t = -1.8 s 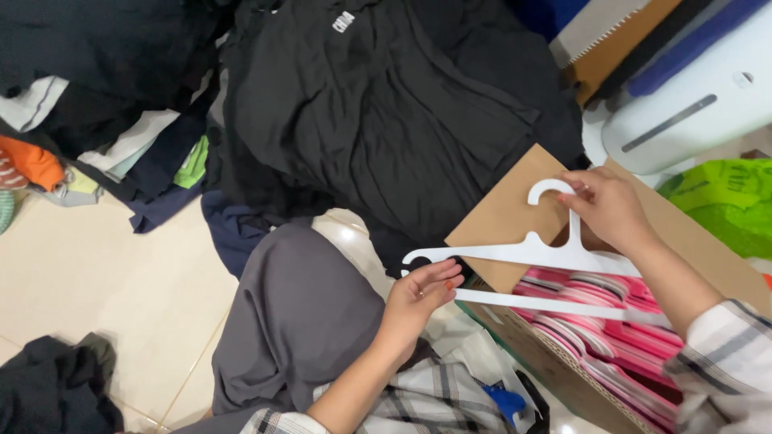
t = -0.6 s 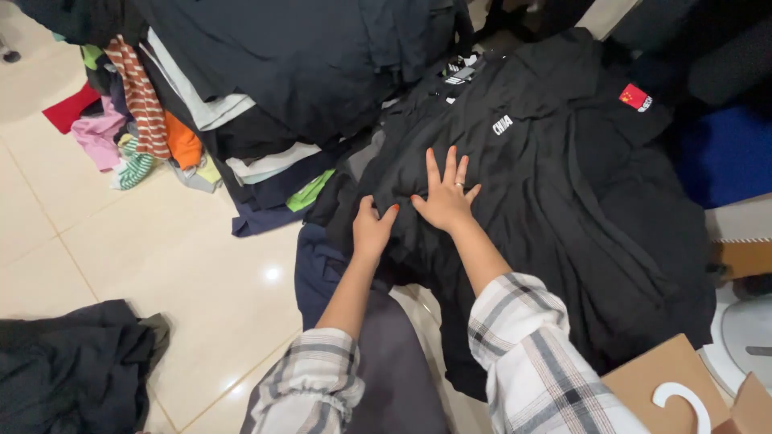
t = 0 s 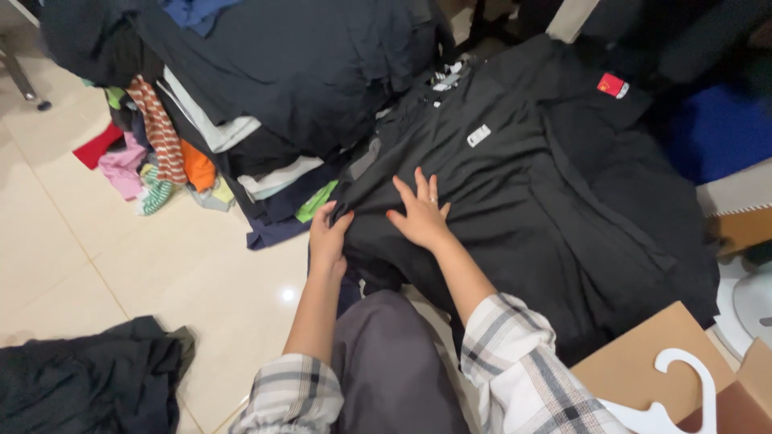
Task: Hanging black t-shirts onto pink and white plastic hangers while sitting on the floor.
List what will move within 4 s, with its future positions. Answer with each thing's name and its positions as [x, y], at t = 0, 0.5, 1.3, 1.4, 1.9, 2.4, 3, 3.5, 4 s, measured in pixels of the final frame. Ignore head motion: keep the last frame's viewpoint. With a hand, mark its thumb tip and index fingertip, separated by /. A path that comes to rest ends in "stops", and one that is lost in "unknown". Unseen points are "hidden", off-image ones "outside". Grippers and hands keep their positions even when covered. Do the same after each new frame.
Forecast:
black CHINA t-shirt: [513, 205] [507, 211] [238, 286] [199, 282] [205, 331] [236, 336] [225, 342] [205, 351] [216, 369]
left hand: [350, 212]/[338, 204] [350, 238]/[347, 227] [15, 384]/outside outside outside outside outside outside outside
right hand: [390, 213]/[396, 180] [403, 198]/[385, 168] [327, 177]/[320, 173] [293, 170]/[289, 167] [323, 307]/[310, 297] [325, 339]/[317, 327] [329, 325]/[326, 325] [330, 293]/[331, 293] [340, 353]/[322, 326]

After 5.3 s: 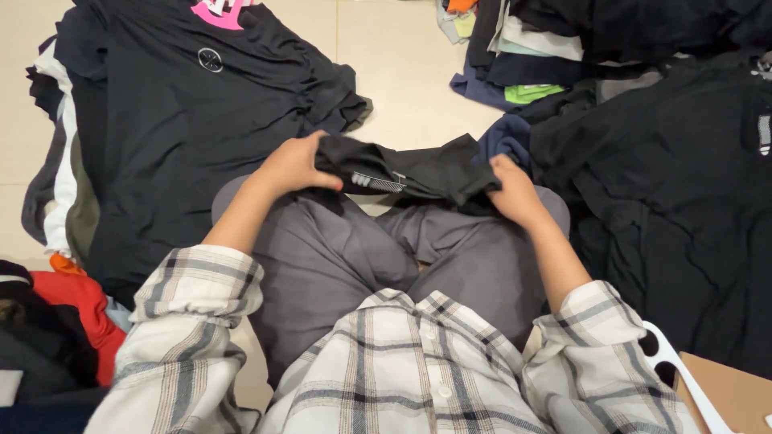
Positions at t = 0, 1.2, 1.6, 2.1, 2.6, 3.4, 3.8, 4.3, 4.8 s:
black CHINA t-shirt: [410, 171] [426, 216] [407, 192] [418, 199] [415, 238] stops
left hand: [336, 176]/[328, 148] [308, 147]/[324, 116] [356, 252]/[361, 213] [320, 220]/[336, 211] [403, 181]/[410, 160] [377, 199]/[363, 172] [395, 193]/[391, 169] [526, 204]/[538, 176] [655, 368]/[684, 349]
right hand: [483, 187]/[486, 178] [606, 173]/[612, 141] [471, 260]/[462, 222] [568, 258]/[557, 244] [447, 194]/[444, 170] [428, 198]/[445, 169] [428, 185]/[427, 156] [530, 210]/[543, 171] outside

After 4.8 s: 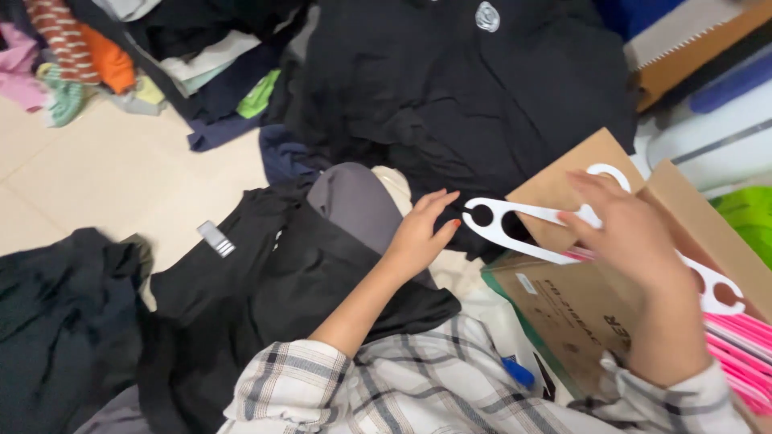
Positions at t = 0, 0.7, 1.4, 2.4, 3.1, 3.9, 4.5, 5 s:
white plastic hanger: [597, 235] [614, 235] [587, 143] [168, 170] [84, 145] [126, 172] [151, 169] [137, 190]
black CHINA t-shirt: [271, 295] [271, 295] [271, 295] [279, 293] [247, 280] [221, 274] [218, 268] [212, 276]
left hand: [453, 226]/[455, 195] [488, 250]/[495, 227] [400, 202]/[404, 168] [127, 282]/[124, 275] [114, 268]/[102, 273] [46, 276]/[32, 270] [38, 277]/[25, 275] [37, 279]/[15, 270]
right hand: [563, 217]/[567, 180] [626, 243]/[642, 195] [597, 156]/[668, 55] [182, 167]/[177, 158] [99, 156]/[106, 153] [148, 165]/[139, 157] [179, 155]/[170, 151] [164, 174]/[158, 171]

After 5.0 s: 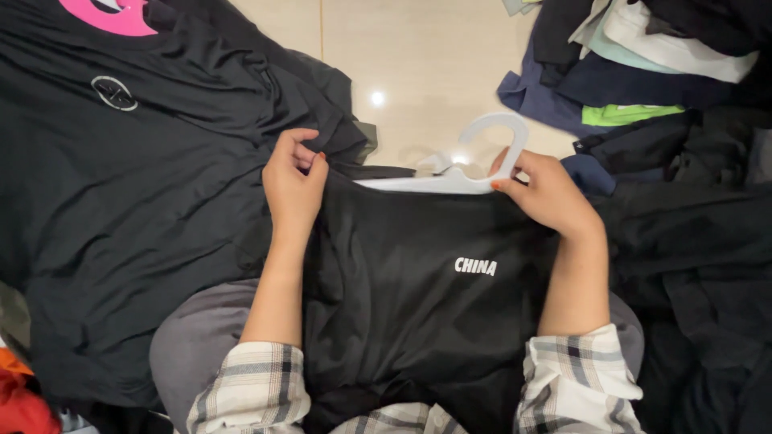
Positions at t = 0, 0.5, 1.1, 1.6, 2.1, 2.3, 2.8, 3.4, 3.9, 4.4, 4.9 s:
white plastic hanger: [468, 183] [457, 169] [434, 183] [454, 202] [446, 190] [309, 117] [15, 37] outside outside stops
black CHINA t-shirt: [416, 295] [414, 291] [409, 298] [416, 311] [431, 325] [345, 300] [132, 229] [168, 178] [153, 215] [153, 215] [132, 252]
left hand: [320, 160]/[317, 139] [342, 157]/[343, 148] [342, 166]/[340, 166] [296, 210]/[291, 197] outside/[366, 395] outside/[269, 391] outside outside [171, 365]/[165, 340] [91, 372]/[109, 359] [42, 323]/[5, 341]
right hand: [495, 185]/[495, 177] [485, 173]/[481, 160] [518, 200]/[515, 191] [550, 195]/[548, 185] [579, 170]/[567, 158] [485, 119]/[474, 106] [216, 68]/[226, 73] [252, 16]/[260, 10] [233, 231]/[198, 208] [264, 214]/[282, 156] [277, 221]/[328, 184]

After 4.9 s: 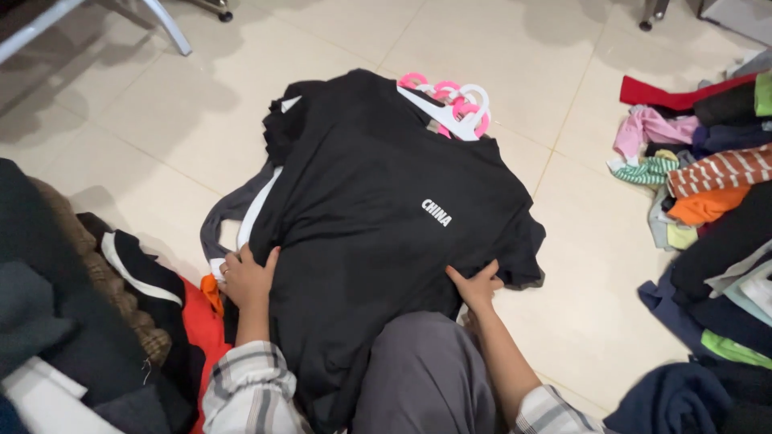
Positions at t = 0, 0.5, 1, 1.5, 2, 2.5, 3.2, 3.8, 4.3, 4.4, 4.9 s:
black CHINA t-shirt: [368, 235] [370, 224] [377, 208] stops
left hand: [278, 248]/[246, 247] [276, 263]/[254, 270] [279, 258]/[249, 237] [371, 270]/[351, 238] [371, 261]/[354, 233] [454, 322]/[469, 289] [454, 316]/[470, 286] outside outside outside outside
right hand: [449, 266]/[496, 259] [445, 263]/[482, 251] [452, 255]/[489, 234] [440, 250]/[460, 218] [477, 297]/[505, 262] [505, 385]/[523, 344] [556, 416]/[574, 382] outside outside outside outside

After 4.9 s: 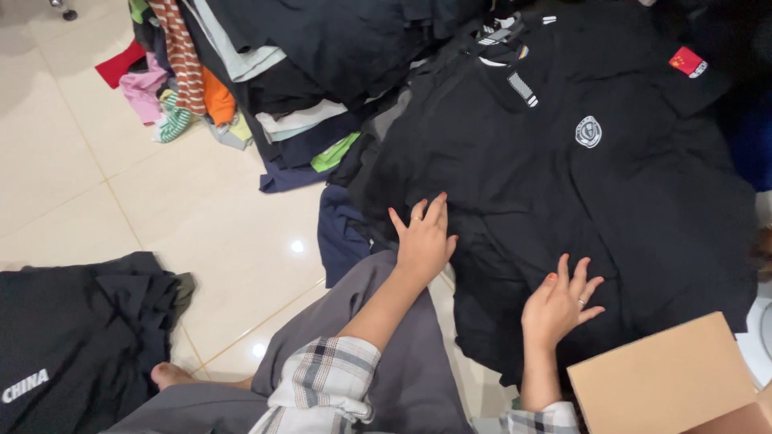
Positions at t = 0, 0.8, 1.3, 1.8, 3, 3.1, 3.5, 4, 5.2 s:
black t-shirt with crest: [561, 187] [452, 240] [288, 338] [244, 371] [282, 391] [285, 391] [245, 387] [228, 399] [228, 399]
left hand: [452, 241]/[441, 205] [296, 236]/[273, 209] [106, 288]/[60, 287] [169, 407]/[140, 383] [200, 326]/[182, 309] [203, 339]/[178, 318] [187, 333]/[160, 312] [213, 336]/[178, 336] [248, 366]/[229, 352]
right hand: [551, 275]/[561, 256] [396, 358]/[393, 332] outside/[99, 426] outside [280, 302]/[287, 288] [286, 312]/[293, 299] [265, 287]/[248, 264] [283, 328]/[280, 283] [253, 356]/[249, 336]

